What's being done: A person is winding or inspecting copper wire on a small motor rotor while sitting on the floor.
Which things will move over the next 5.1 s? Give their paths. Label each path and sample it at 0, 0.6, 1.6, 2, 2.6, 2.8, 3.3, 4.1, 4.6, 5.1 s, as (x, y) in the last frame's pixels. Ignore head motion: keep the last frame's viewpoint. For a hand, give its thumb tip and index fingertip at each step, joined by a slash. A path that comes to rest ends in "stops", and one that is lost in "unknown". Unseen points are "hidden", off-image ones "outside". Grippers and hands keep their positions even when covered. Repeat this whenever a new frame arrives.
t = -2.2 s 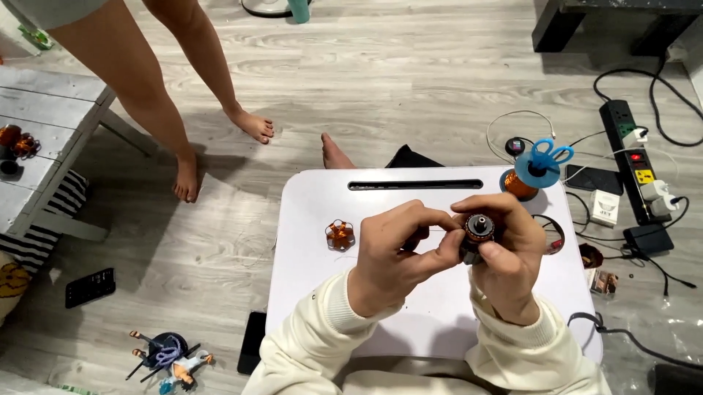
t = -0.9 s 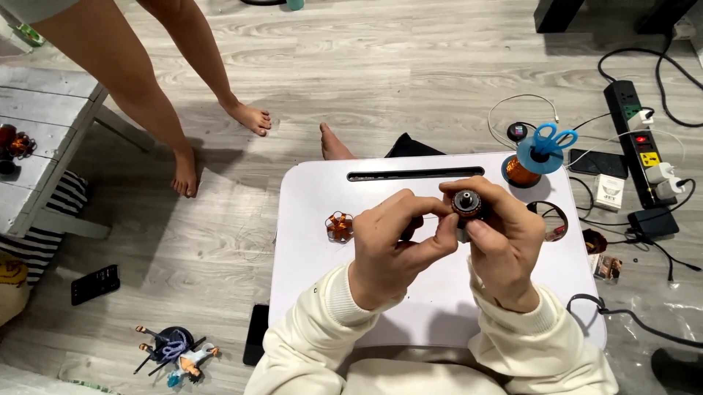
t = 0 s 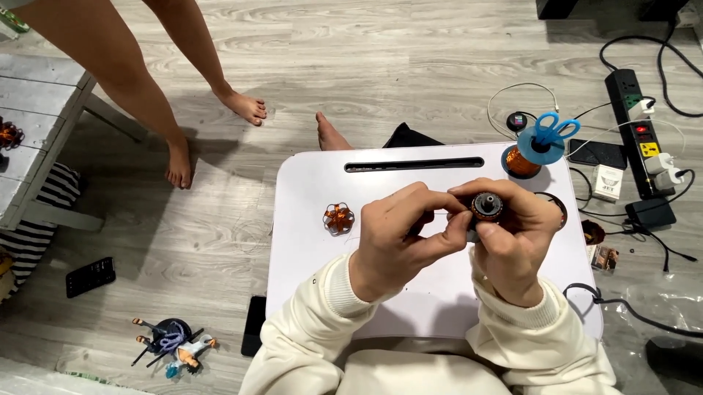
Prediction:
small motor rotor with copper windings: (485, 210) (467, 201) (455, 193) (473, 203) (475, 209) (478, 210) (479, 213) (473, 212) (460, 203) (471, 206)
left hand: (466, 210)/(457, 210) (451, 199)/(441, 196) (441, 190)/(433, 192) (458, 203)/(449, 203) (457, 207)/(452, 209) (463, 209)/(454, 209) (465, 213)/(457, 215) (458, 211)/(449, 212) (450, 206)/(441, 206) (453, 204)/(446, 205)
right hand: (475, 230)/(455, 193) (456, 221)/(463, 181) (465, 206)/(446, 166) (479, 216)/(459, 178) (483, 221)/(468, 189) (479, 226)/(464, 192) (476, 228)/(464, 198) (455, 232)/(475, 193) (458, 222)/(456, 191) (460, 229)/(478, 191)

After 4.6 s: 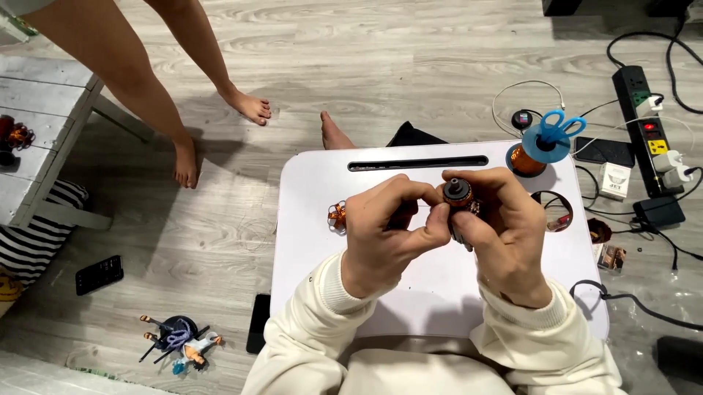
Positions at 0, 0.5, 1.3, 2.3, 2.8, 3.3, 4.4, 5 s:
small motor rotor with copper windings: (458, 197) (469, 201) (481, 202) (481, 201) (479, 199) (470, 202) (481, 210) (475, 212)
left hand: (447, 200)/(438, 200) (450, 199)/(443, 200) (458, 216)/(450, 205) (459, 219)/(452, 204) (456, 216)/(448, 202) (470, 210)/(452, 203) (464, 210)/(454, 210) (457, 213)/(448, 213)
right hand: (456, 217)/(454, 186) (458, 224)/(476, 186) (477, 222)/(500, 185) (482, 218)/(500, 184) (479, 215)/(499, 181) (477, 213)/(470, 179) (481, 224)/(474, 196) (462, 228)/(479, 189)

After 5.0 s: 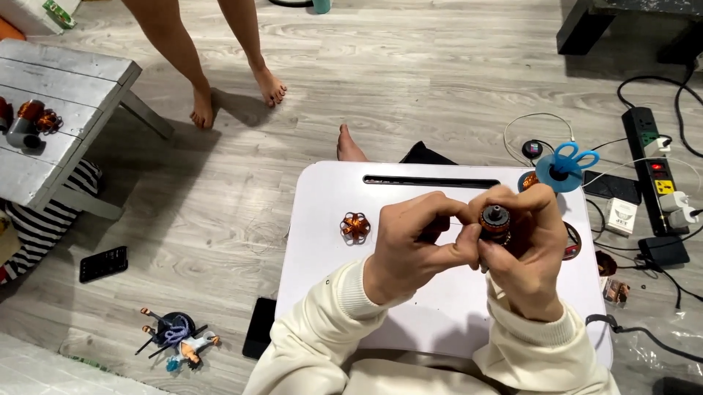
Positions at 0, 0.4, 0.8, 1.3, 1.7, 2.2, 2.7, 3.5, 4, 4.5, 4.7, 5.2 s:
small motor rotor with copper windings: (494, 224) (480, 210) (497, 220) (494, 213) (490, 218) (493, 218) (501, 219) (502, 219) (503, 220) (498, 219) (494, 219) (484, 205)
left hand: (479, 223)/(470, 223) (474, 222)/(463, 214) (487, 239)/(476, 224) (485, 231)/(474, 214) (479, 231)/(469, 220) (477, 224)/(464, 215) (483, 226)/(469, 218) (483, 229)/(471, 218) (486, 232)/(473, 221) (479, 228)/(468, 219) (480, 223)/(471, 217) (477, 213)/(467, 208)
right hand: (479, 240)/(498, 203) (483, 224)/(479, 191) (507, 236)/(500, 204) (502, 229)/(497, 196) (497, 241)/(493, 200) (499, 234)/(500, 202) (508, 234)/(509, 200) (509, 231)/(517, 200) (514, 232)/(517, 199) (503, 235)/(504, 201) (488, 234)/(494, 207) (483, 214)/(471, 183)

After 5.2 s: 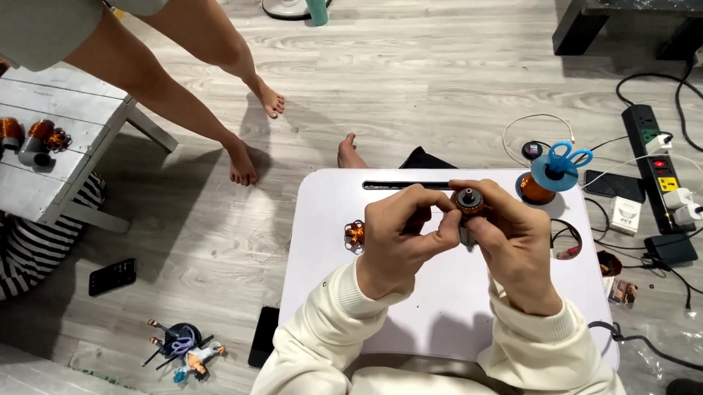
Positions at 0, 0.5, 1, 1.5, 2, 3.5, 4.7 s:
small motor rotor with copper windings: (469, 205) (478, 215) (483, 225) (487, 231) (473, 213) (486, 214) (475, 226)
left hand: (462, 214)/(452, 209) (464, 217)/(455, 215) (470, 227)/(460, 226) (476, 235)/(465, 233) (462, 232)/(451, 220) (472, 231)/(462, 216) (457, 233)/(446, 223)
right hand: (469, 214)/(456, 186) (478, 227)/(460, 198) (487, 236)/(490, 210) (481, 246)/(483, 220) (477, 230)/(468, 194) (498, 232)/(474, 192) (453, 250)/(460, 189)

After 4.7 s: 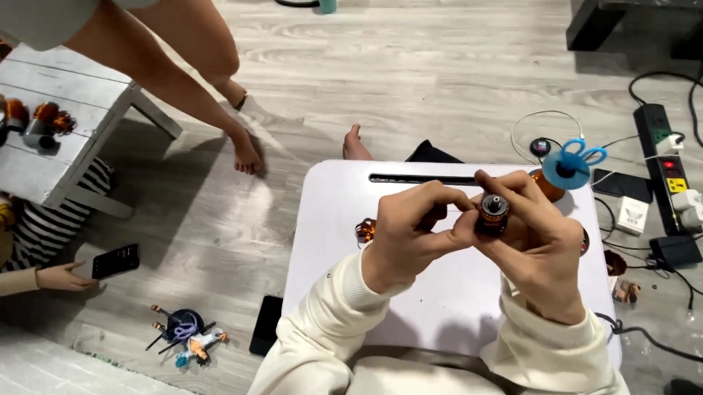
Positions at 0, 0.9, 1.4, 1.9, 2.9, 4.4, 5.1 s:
small motor rotor with copper windings: (493, 214) (493, 209) (497, 212) (505, 220) (502, 229) (501, 225) (512, 240)
left hand: (474, 220)/(465, 210) (483, 211)/(475, 210) (492, 220)/(478, 215) (492, 222)/(482, 219) (484, 224)/(478, 223) (485, 219)/(476, 219) (492, 230)/(487, 231)
right hand: (468, 238)/(479, 176) (501, 220)/(486, 190) (496, 227)/(486, 197) (504, 235)/(484, 204) (495, 244)/(513, 212) (475, 237)/(512, 206) (516, 250)/(510, 225)

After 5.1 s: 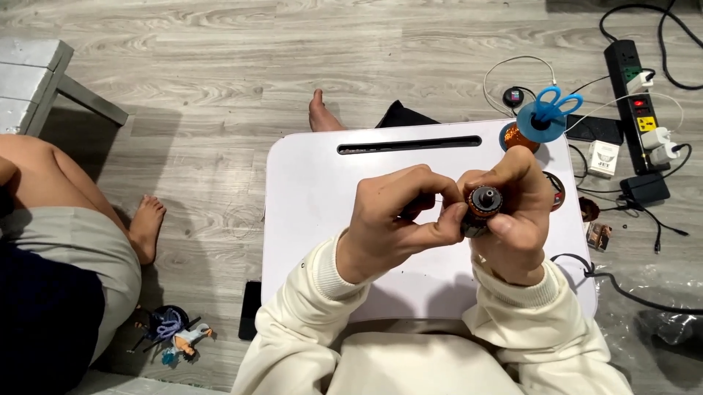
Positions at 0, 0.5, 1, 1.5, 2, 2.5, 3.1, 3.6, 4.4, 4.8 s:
small motor rotor with copper windings: (483, 205) (492, 209) (481, 205) (493, 165) (478, 177) (456, 164) (470, 184) (475, 187) (465, 191) (472, 199)
left hand: (461, 197)/(456, 200) (467, 205)/(463, 207) (460, 220)/(452, 204) (461, 196)/(455, 179) (457, 194)/(446, 174) (440, 179)/(431, 171) (458, 186)/(447, 183) (466, 194)/(453, 190) (445, 192)/(439, 195) (457, 201)/(449, 201)
right hand: (489, 215)/(482, 187) (469, 223)/(476, 197) (466, 228)/(480, 186) (494, 183)/(478, 130) (471, 202)/(497, 157) (453, 189)/(451, 140) (474, 196)/(467, 163) (473, 205)/(473, 170) (450, 217)/(447, 162) (442, 218)/(438, 163)

